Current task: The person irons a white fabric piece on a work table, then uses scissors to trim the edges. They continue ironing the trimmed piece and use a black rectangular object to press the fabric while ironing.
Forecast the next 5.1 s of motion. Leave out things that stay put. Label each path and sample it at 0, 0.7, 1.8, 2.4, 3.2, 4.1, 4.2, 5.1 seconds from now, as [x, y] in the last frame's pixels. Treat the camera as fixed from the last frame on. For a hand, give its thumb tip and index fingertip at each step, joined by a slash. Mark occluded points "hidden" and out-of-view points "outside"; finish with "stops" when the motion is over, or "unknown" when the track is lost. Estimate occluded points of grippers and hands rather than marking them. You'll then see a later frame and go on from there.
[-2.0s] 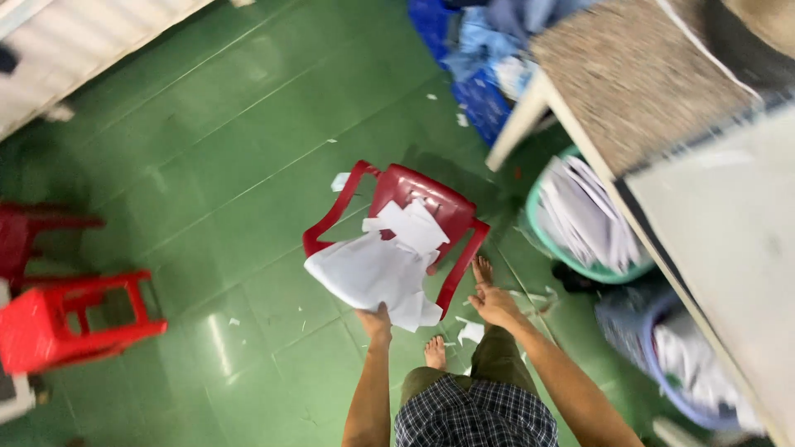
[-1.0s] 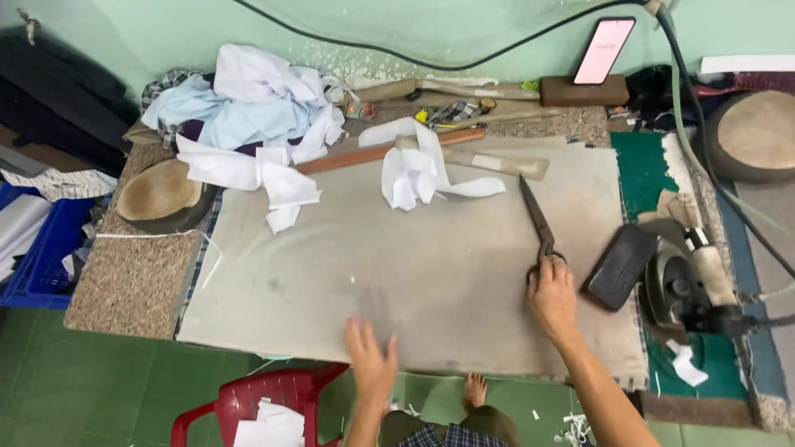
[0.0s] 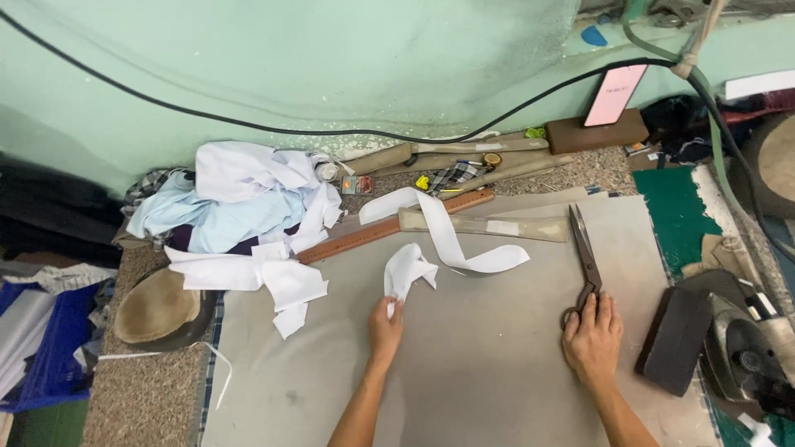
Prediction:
long white fabric collar strip: [441, 231] [430, 240] [464, 417] [427, 410] stops
steam iron: [743, 354] [743, 354] [743, 354] [743, 354] [762, 366] [357, 410] [333, 403] [310, 403]
black rectangular block: [674, 339] [674, 339] [674, 339] [674, 339] [607, 381] [355, 277] stops
thin white fabric trimming: [189, 346] [189, 346] [189, 346] [189, 346] [189, 346] [189, 346] [189, 346] outside
left hand: [400, 302]/[396, 302] outside [370, 389]/[370, 375] [552, 424]/[543, 403] [599, 420]/[593, 378] [279, 421]/[251, 410] [280, 421]/[249, 412] outside
right hand: [574, 316]/[592, 295] [456, 292]/[461, 285] outside/[623, 430] outside [757, 333]/[772, 335] [335, 411]/[360, 393] [314, 401]/[337, 383] [287, 402]/[311, 383]

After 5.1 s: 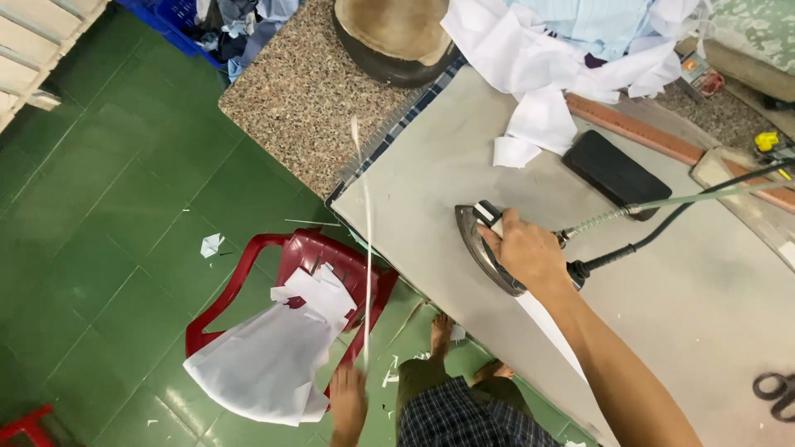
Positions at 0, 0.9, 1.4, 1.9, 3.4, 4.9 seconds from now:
long white fabric collar strip: [537, 310] [537, 310] [537, 310] [537, 310] [551, 333] [557, 337]
steam iron: [507, 251] outside outside [793, 436] [793, 433] outside
large tailor's scissors: [779, 392] [779, 392] outside outside stops
left hand: [350, 389]/[363, 373] [689, 368]/[719, 361] outside outside outside outside
right hand: [482, 231]/[513, 234] [645, 446]/[668, 443] outside [785, 423]/outside outside outside

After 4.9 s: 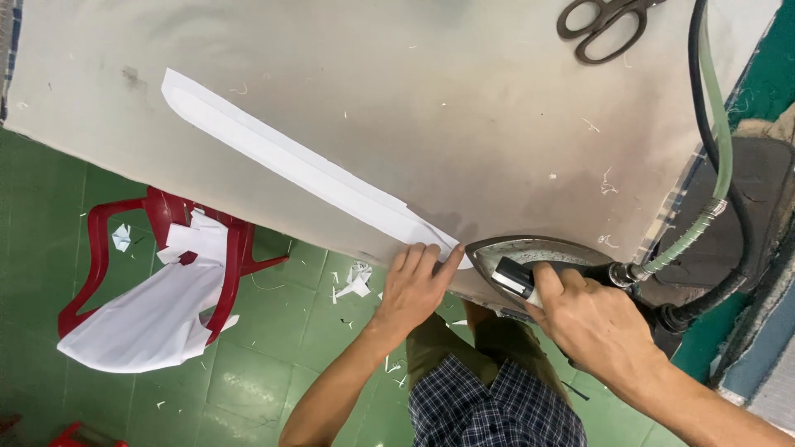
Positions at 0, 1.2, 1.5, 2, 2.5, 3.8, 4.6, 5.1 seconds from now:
steam iron: [559, 283] [545, 265] [554, 276] [540, 250] [536, 257] [505, 234] [477, 224] [480, 218]
left hand: [432, 261]/[459, 246] [418, 244]/[445, 225] [439, 245]/[457, 222] [451, 269]/[451, 238] [402, 237]/[439, 217] [402, 220]/[405, 194] [516, 303]/[514, 303] [331, 422]/[387, 406]
right hand: [531, 307]/[551, 285] [525, 301]/[539, 266] [533, 312]/[544, 274] [507, 265]/[535, 243] [521, 289]/[529, 254] [481, 258]/[503, 232] [448, 244]/[465, 213] [466, 238]/[491, 212]

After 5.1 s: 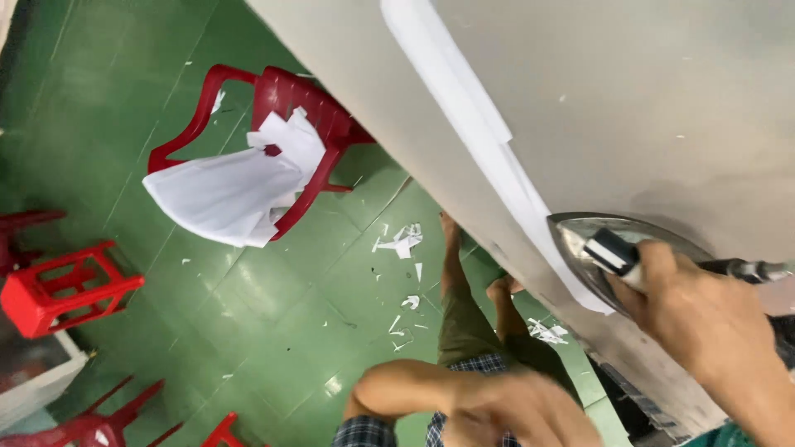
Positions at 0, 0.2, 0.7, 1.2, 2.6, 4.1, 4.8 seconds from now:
steam iron: [646, 271] [647, 275] [656, 272] [635, 261] [636, 258] [618, 231] [617, 228]
left hand: [512, 429]/[564, 438] [546, 233]/[557, 197] [521, 243]/[539, 204] [489, 207]/[494, 169] [515, 231]/[529, 189] [462, 150]/[468, 107] [496, 191]/[506, 166]
right hand: [618, 283]/[661, 271] [611, 285]/[651, 269] [615, 275]/[657, 264] [596, 269]/[631, 251] [607, 292]/[630, 235] [571, 234]/[615, 219] [568, 235]/[610, 199]

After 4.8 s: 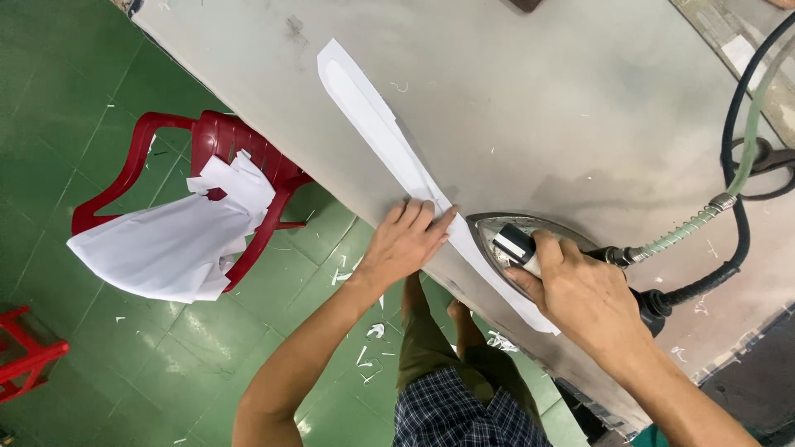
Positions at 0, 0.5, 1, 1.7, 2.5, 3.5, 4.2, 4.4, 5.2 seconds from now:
steam iron: [553, 263] [530, 241] [529, 242] [534, 248] [533, 249] [514, 221] [514, 221] [512, 222] [510, 215]
left hand: [446, 233]/[453, 210] [441, 244]/[444, 215] [414, 195]/[412, 188] [524, 72]/[508, 65] [426, 184]/[439, 173] [405, 201]/[398, 168] [390, 109]/[385, 107] [384, 122]/[385, 112] [415, 209]/[419, 168]
right hand: [514, 273]/[544, 237] [505, 252]/[528, 230] [494, 249]/[525, 230] [482, 255]/[516, 234] [485, 259]/[513, 222] [482, 226]/[513, 214] [481, 228]/[512, 214] [480, 229]/[509, 219] [478, 225]/[505, 201]

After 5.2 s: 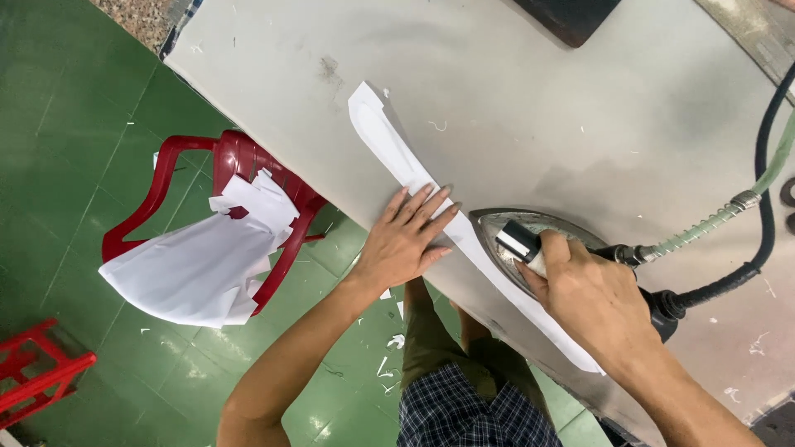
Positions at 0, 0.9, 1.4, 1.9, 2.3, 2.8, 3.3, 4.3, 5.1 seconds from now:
steam iron: [559, 261] [543, 241] [564, 264] [577, 272] [553, 258] [546, 239] [538, 242] [527, 224] [513, 207]
left hand: [454, 247]/[458, 205] [422, 211]/[417, 169] [455, 225]/[457, 195] [469, 255]/[468, 232] [458, 245]/[461, 223] [450, 236]/[450, 217] [441, 215]/[443, 195] [438, 216]/[435, 171] [405, 189]/[388, 145]
right hand: [525, 270]/[553, 244] [510, 248]/[544, 234] [533, 277]/[558, 257] [545, 284]/[572, 259] [528, 270]/[545, 245] [521, 250]/[541, 229] [515, 254]/[532, 231] [498, 235]/[524, 224] [484, 213]/[513, 201]

